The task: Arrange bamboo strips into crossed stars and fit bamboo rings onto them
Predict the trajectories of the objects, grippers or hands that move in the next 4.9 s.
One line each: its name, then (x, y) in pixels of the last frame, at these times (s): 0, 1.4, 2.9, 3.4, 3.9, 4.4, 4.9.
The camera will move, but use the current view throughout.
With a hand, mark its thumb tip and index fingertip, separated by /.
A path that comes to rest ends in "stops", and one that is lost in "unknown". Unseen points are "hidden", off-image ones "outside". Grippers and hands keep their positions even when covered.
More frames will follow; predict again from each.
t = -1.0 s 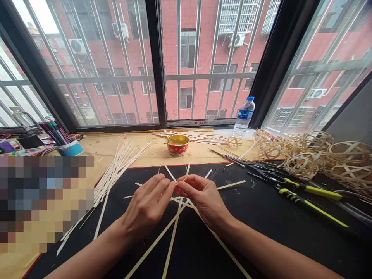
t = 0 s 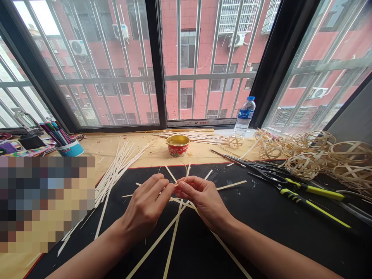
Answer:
thin bamboo strip ring: (173, 174) (177, 182) (185, 198) stops
left hand: (170, 193)/(178, 189) (173, 189)/(182, 193) (176, 206)/(185, 212) (176, 206)/(182, 213) stops
right hand: (178, 182)/(178, 184) (189, 189)/(192, 193) (197, 205)/(195, 214) (198, 206)/(195, 213) (199, 204)/(193, 211) (200, 205)/(195, 205) (197, 205)/(195, 210)

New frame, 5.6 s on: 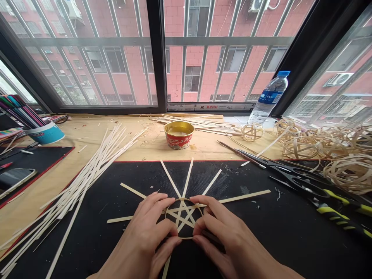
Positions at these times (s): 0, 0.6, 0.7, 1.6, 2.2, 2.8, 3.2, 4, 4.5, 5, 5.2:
left hand: (168, 231)/(174, 241) (169, 230)/(175, 240) (168, 230)/(175, 240) (173, 230)/(180, 235) (172, 231)/(168, 241) (170, 230)/(169, 243) (169, 230)/(170, 244) (170, 232)/(173, 240) stops

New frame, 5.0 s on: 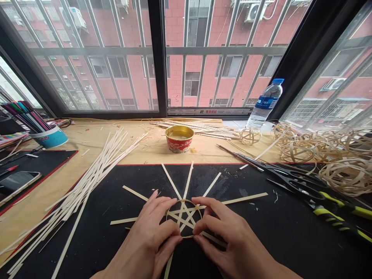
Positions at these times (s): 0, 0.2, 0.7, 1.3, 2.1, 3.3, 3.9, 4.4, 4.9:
left hand: (171, 230)/(176, 240) (171, 232)/(176, 243) (171, 234)/(176, 244) (171, 233)/(177, 244) (168, 237)/(177, 229) (170, 236)/(176, 247) (171, 236)/(175, 248) (170, 239)/(177, 246) (167, 240)/(179, 247)
right hand: (203, 231)/(196, 238) (203, 231)/(198, 241) (209, 216)/(199, 212) (208, 223)/(200, 231) (200, 228)/(197, 240) (202, 228)/(198, 238) (202, 233)/(196, 235) (202, 233)/(196, 242) (202, 233)/(196, 240)

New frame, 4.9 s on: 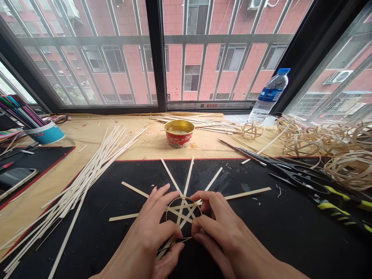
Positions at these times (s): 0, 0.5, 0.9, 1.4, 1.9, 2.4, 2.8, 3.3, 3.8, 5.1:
right hand: (203, 229)/(197, 236) (204, 231)/(198, 239) (205, 224)/(196, 230) (213, 211)/(190, 194) (214, 213)/(190, 196) (211, 214)/(192, 204) (201, 227)/(197, 236) (203, 227)/(196, 237) (200, 230)/(195, 238) (202, 230)/(195, 238)

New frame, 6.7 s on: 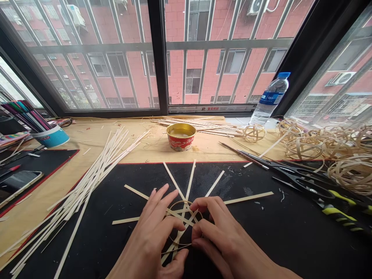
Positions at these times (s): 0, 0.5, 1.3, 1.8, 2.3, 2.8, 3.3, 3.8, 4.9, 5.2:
thin bamboo strip ring: (184, 222) (186, 220) (185, 223) (186, 222) (187, 223) (194, 223) (189, 229) (188, 224) (188, 208) (184, 204)
left hand: (170, 241)/(183, 235) (175, 238)/(179, 241) (175, 234)/(184, 250) (180, 235)/(185, 251) (183, 237)/(186, 249) (189, 242)/(194, 247) (189, 245)/(195, 254) (182, 238)/(183, 249) (184, 230)/(183, 233) (176, 223)/(179, 229)
right hand: (202, 233)/(198, 243) (202, 229)/(199, 239) (203, 237)/(197, 244) (200, 241)/(198, 250) (199, 241)/(198, 248) (203, 240)/(203, 244) (202, 241)/(202, 247) (199, 244)/(197, 246) (301, 187)/(287, 190) (294, 196)/(281, 197)

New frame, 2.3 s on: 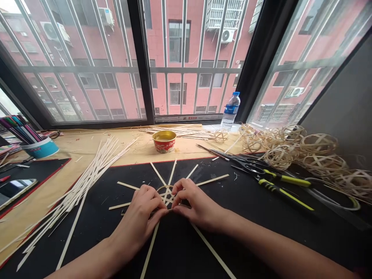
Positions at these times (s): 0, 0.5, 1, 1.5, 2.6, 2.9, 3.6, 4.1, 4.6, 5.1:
thin bamboo strip ring: (167, 198) (170, 194) (168, 199) (168, 199) (165, 184) (162, 180) (162, 182) (161, 181) (159, 180) (154, 175)
left hand: (164, 207)/(166, 215) (167, 205)/(170, 209) (167, 208)/(171, 214) (164, 210)/(165, 216) (162, 197)/(163, 202) (157, 191)/(159, 196) (157, 193)/(159, 199) (158, 193)/(158, 199) (158, 191)/(156, 195) (151, 190)/(152, 195)
right hand: (175, 210)/(174, 213) (176, 204)/(176, 206) (177, 208)/(176, 210) (175, 211)/(174, 212) (239, 167)/(234, 171) (240, 175)/(234, 178) (239, 173)/(236, 175) (234, 169)/(230, 172) (214, 154)/(212, 160) (162, 195)/(163, 189)

